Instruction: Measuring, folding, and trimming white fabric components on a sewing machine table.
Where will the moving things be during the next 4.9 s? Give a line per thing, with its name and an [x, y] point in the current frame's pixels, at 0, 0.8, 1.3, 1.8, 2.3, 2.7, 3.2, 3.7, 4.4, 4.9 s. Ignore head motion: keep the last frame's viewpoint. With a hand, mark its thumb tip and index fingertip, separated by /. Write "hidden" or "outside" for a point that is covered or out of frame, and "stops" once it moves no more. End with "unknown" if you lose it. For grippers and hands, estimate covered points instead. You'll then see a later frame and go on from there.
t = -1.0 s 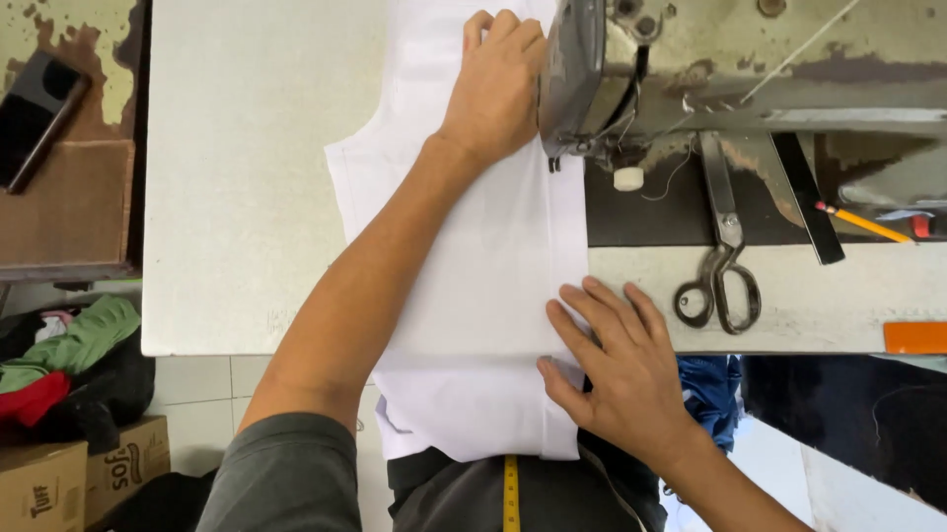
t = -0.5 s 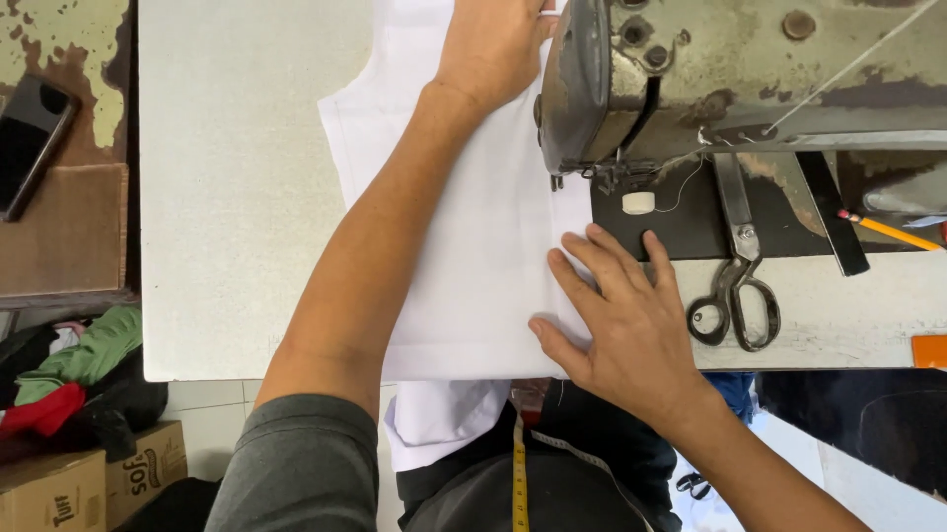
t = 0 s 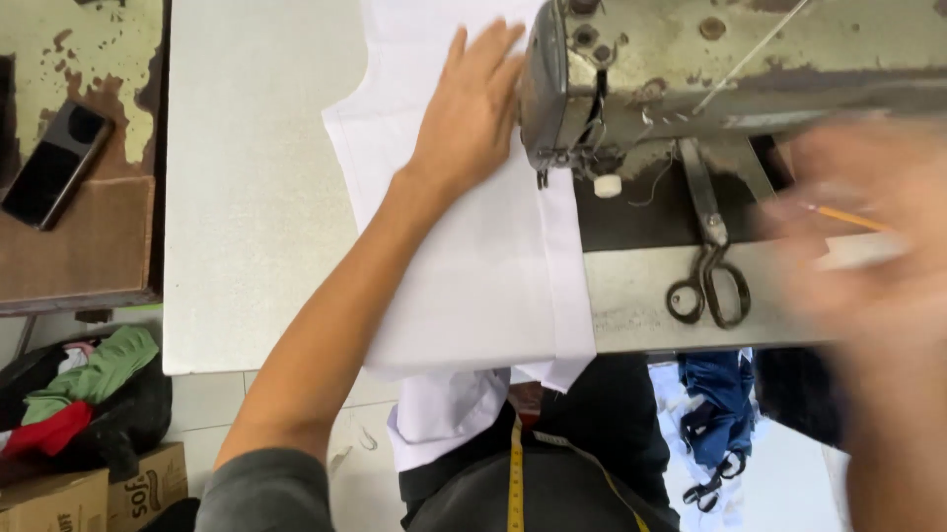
white fabric panel with folded edge: [466, 204] [459, 209] [462, 203] [463, 242] [458, 255] [457, 243] [460, 239] [461, 216] [472, 159] [472, 146]
left hand: [511, 90]/[529, 46] [522, 159]/[525, 125] [519, 313]/[525, 313] [543, 346]/[525, 383] [560, 348]/[527, 397] [571, 308]/[528, 348] [600, 422]/[593, 346] [517, 152]/[509, 110] [533, 40]/[523, 48] [546, 32]/[529, 35]
right hand: [615, 280]/[630, 221] [577, 383]/[583, 343] [543, 399]/[544, 378] outside outside outside [597, 452]/[593, 415] [549, 374]/[551, 341] [530, 297]/[548, 241] [525, 288]/[543, 229]

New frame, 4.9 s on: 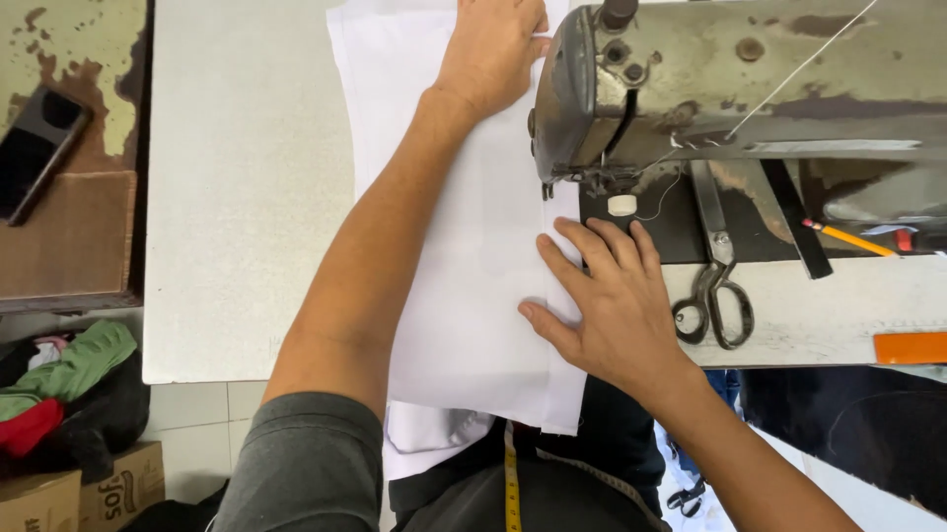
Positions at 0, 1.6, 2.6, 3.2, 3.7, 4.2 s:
white fabric panel with folded edge: [471, 155] [458, 171] [452, 120] [445, 110] [453, 86] [365, 121]
left hand: [549, 40]/[532, 43] [527, 137]/[527, 145] [534, 34]/[524, 52] [560, 249]/[543, 142] [573, 230]/[549, 131] [485, 269]/[457, 171]
right hand: [523, 306]/[543, 245] [842, 358]/outside [555, 322]/[548, 312] [634, 309]/[632, 291] unknown

